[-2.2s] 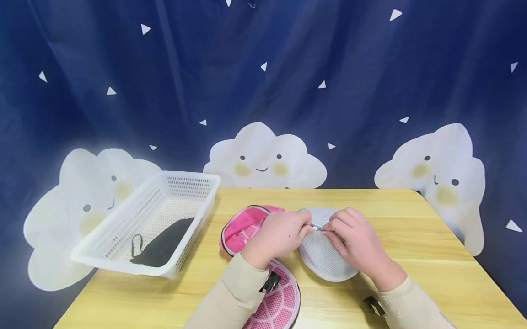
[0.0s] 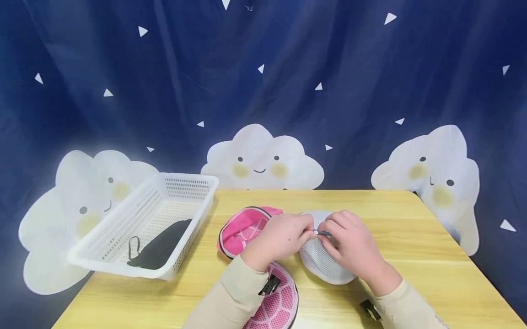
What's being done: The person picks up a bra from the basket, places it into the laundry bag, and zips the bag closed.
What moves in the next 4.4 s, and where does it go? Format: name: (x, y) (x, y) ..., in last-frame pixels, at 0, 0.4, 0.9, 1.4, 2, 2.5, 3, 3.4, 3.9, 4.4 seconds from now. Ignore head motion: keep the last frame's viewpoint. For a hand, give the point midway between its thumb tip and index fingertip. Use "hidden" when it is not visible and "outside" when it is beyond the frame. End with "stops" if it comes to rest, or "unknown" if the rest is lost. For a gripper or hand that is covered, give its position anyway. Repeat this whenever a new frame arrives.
left hand: (309, 236) (309, 236) (305, 233) (302, 232) (302, 234) (305, 235) (308, 238) (307, 236) (304, 233) (299, 228)

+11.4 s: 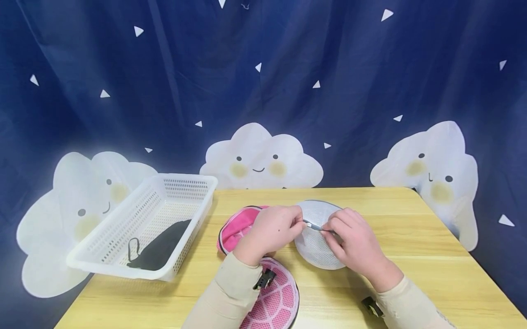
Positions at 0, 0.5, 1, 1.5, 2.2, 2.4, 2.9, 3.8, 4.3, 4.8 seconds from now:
left hand: (299, 226) (303, 234) (307, 236) (309, 235) (305, 234) (305, 234) (301, 233) (299, 229) (310, 237) (307, 236)

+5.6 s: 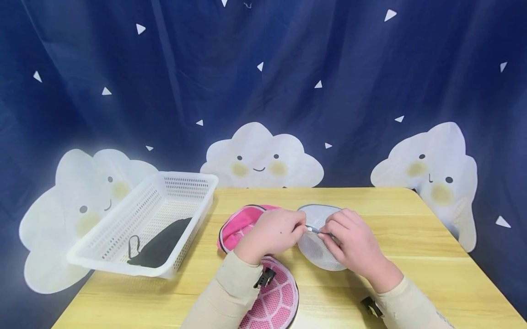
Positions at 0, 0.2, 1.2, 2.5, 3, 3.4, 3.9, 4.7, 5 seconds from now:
right hand: (321, 234) (321, 234) (317, 234) (322, 232) (321, 233) (319, 237) (331, 226) (342, 216) (340, 217)

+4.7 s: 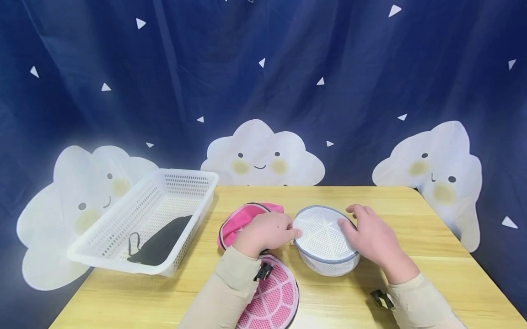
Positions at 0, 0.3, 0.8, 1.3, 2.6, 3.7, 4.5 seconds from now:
white mesh laundry bag: (326, 239) (326, 239) (328, 231) (331, 224) (333, 231) stops
left hand: (295, 235) (296, 235) (297, 228) (304, 222) (301, 222) (213, 188) (174, 202)
right hand: (343, 215) (342, 216) (347, 208) (352, 206) (338, 213) (259, 231) (263, 218)

